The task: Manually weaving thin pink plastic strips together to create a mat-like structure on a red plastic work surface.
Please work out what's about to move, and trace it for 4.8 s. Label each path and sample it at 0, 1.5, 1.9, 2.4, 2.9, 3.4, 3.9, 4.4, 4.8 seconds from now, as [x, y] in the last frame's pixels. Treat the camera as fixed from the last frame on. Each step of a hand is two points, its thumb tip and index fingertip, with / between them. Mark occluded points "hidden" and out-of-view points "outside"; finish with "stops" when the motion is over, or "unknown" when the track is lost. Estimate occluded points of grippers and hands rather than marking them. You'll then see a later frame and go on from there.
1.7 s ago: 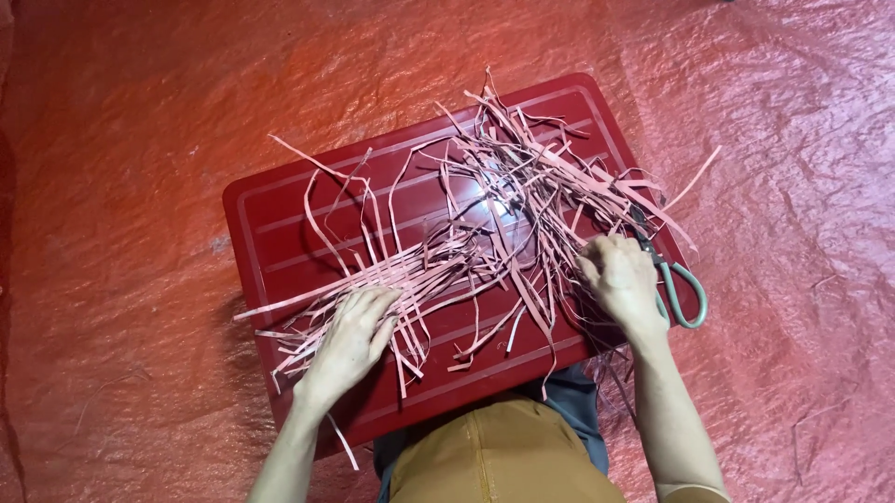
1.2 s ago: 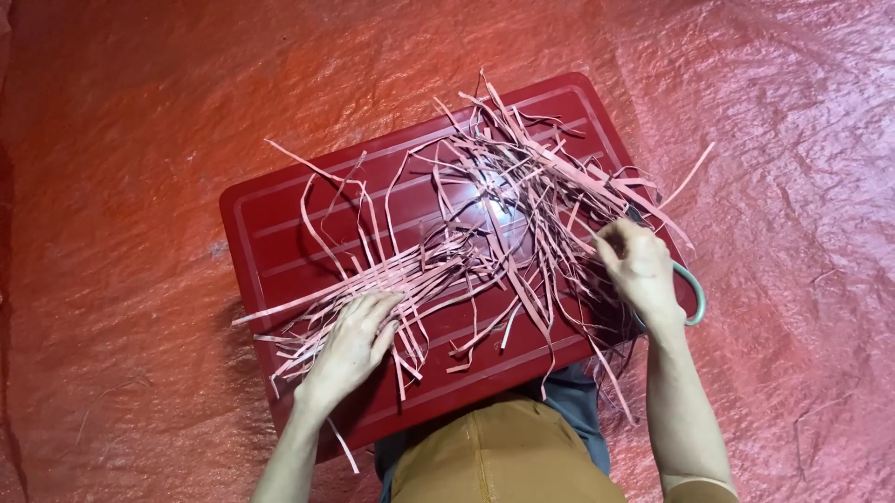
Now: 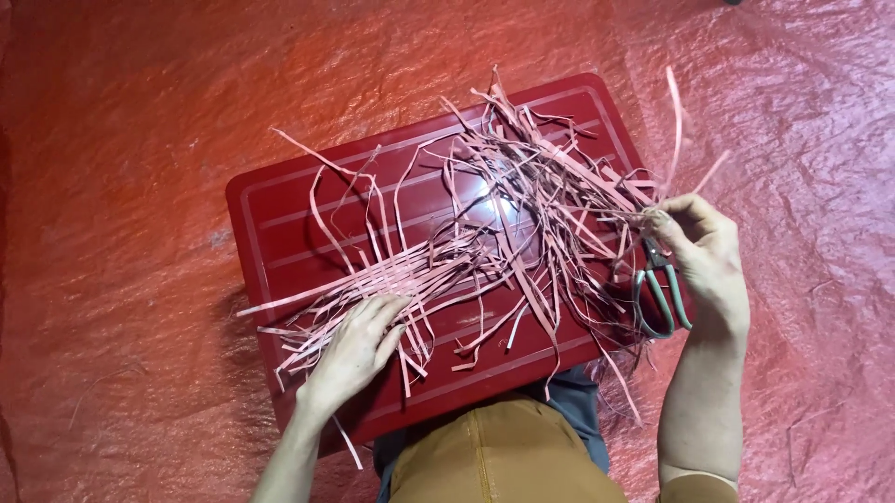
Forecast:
thin pink plastic strip: [652, 212] [440, 374] [410, 341] [387, 315] [385, 314] [387, 308] [370, 303] [284, 289] [331, 271]
left hand: [402, 331]/[408, 296] [342, 451]/[358, 398] [317, 403]/[331, 374] [332, 367]/[332, 322] [373, 350]/[363, 321] [365, 341]/[362, 320] [349, 354]/[350, 319] [245, 296]/[281, 285] [326, 274]/[345, 280]
right hand: [652, 216]/[652, 214] [465, 340]/[466, 347] [494, 303]/[490, 302] [459, 280]/[456, 278] [414, 324]/[397, 300] [417, 313]/[407, 297] [417, 313]/[398, 270] [370, 316]/[362, 277] [365, 329]/[360, 283]

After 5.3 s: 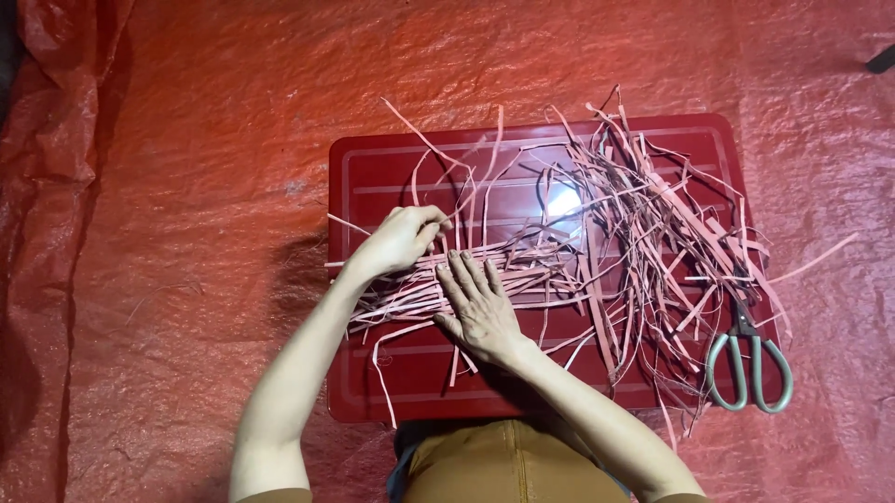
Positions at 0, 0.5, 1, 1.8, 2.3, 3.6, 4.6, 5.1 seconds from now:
thin pink plastic strip: [445, 226] [381, 200] [409, 204] [442, 221] [444, 213] [450, 196] [457, 218] [458, 221]
left hand: [435, 228]/[451, 231] [377, 206]/[387, 197] [408, 219]/[418, 213] [441, 229]/[452, 215] [446, 219]/[453, 190] [457, 206]/[470, 196] [457, 228]/[463, 225] [454, 227]/[463, 230]

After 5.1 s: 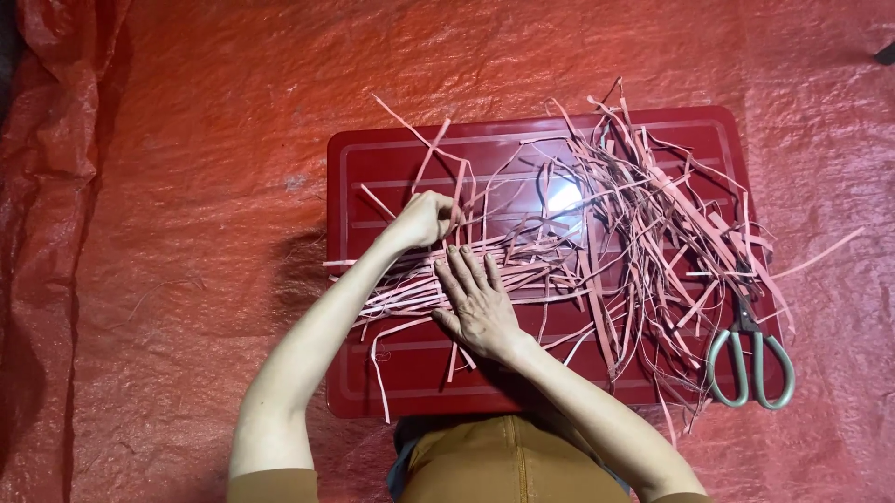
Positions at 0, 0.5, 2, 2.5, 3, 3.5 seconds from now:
thin pink plastic strip: [456, 217] [435, 229] [481, 205] [476, 207] [475, 207] [466, 214]
left hand: [452, 223]/[461, 225] [406, 221]/[432, 199] [502, 206]/[498, 201] [505, 206]/[500, 203] [498, 196]/[500, 196] [473, 212]/[482, 205]

